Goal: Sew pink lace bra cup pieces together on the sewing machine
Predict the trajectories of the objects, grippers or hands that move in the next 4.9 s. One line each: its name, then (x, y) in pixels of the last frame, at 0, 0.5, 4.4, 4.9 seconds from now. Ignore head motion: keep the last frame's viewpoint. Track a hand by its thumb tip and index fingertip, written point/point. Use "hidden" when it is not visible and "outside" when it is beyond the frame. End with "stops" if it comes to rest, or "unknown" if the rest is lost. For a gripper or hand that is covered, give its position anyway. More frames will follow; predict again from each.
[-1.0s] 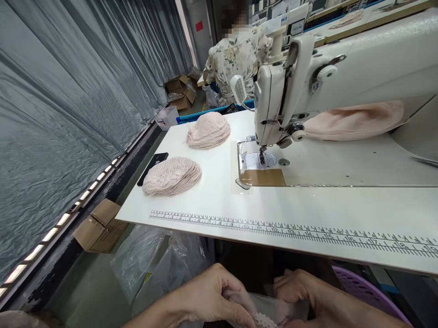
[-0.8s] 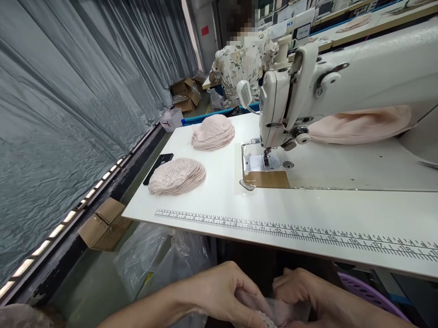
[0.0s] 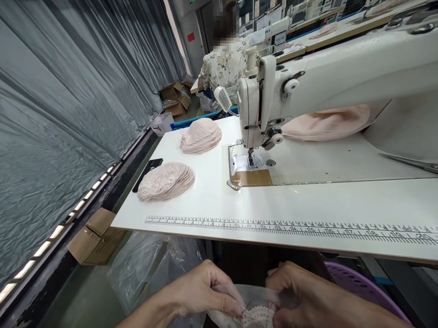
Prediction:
pink lace cup with mesh lining: (252, 310) (258, 312) (252, 301) (255, 301)
left hand: (247, 317)/(246, 309) (239, 321)/(238, 312) (248, 308)/(250, 307) (247, 309)/(248, 308)
right hand: outside/(275, 314) (286, 323)/outside (255, 301)/(267, 316) unknown

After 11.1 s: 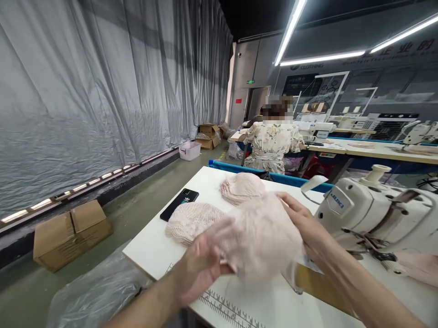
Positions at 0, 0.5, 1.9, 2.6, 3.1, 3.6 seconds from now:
pink lace cup with mesh lining: (259, 237) (249, 184) (244, 187) stops
pink lace cup piece: (192, 219) (192, 219) (206, 231) (201, 230) (270, 252) hidden
pink lace cup piece: hidden hidden hidden hidden (197, 219) (298, 293)
left hand: (228, 245)/(235, 220) (238, 171)/(234, 170) (212, 221)/(212, 224) (205, 212)/(206, 215) (191, 194)/(192, 192) (304, 292)/(311, 297)
right hand: (272, 196)/(269, 201) (262, 169)/(265, 169) (226, 233)/(221, 238) (218, 231)/(222, 244) (325, 239)/(311, 230) outside

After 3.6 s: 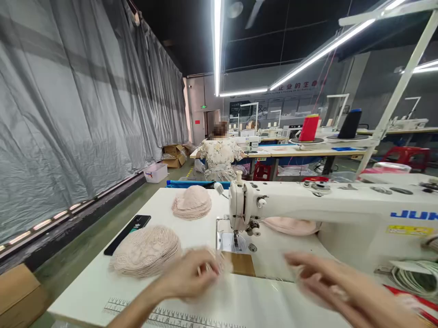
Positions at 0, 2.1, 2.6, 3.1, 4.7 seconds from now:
pink lace cup piece: (211, 276) (212, 260) stops
sheer pink mesh lining piece: (291, 225) (278, 229) (295, 226) (314, 240) outside
right hand: (301, 283)/(282, 261) (272, 218)/(271, 211) (285, 221)/(284, 217) (346, 227)/(346, 241) outside

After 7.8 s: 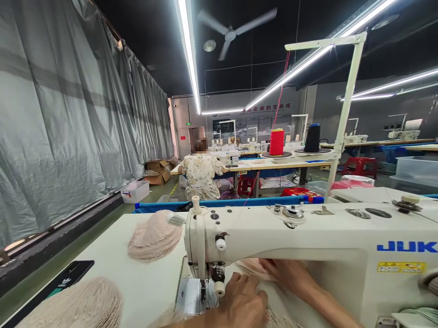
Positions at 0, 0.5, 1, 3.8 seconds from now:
sheer pink mesh lining piece: (257, 267) (271, 270) outside outside
left hand: (263, 319)/(260, 307) (259, 310)/(264, 288) (277, 281)/(274, 274) outside
right hand: (259, 259)/(259, 254) (258, 252)/(256, 246) (383, 295)/(362, 294) outside

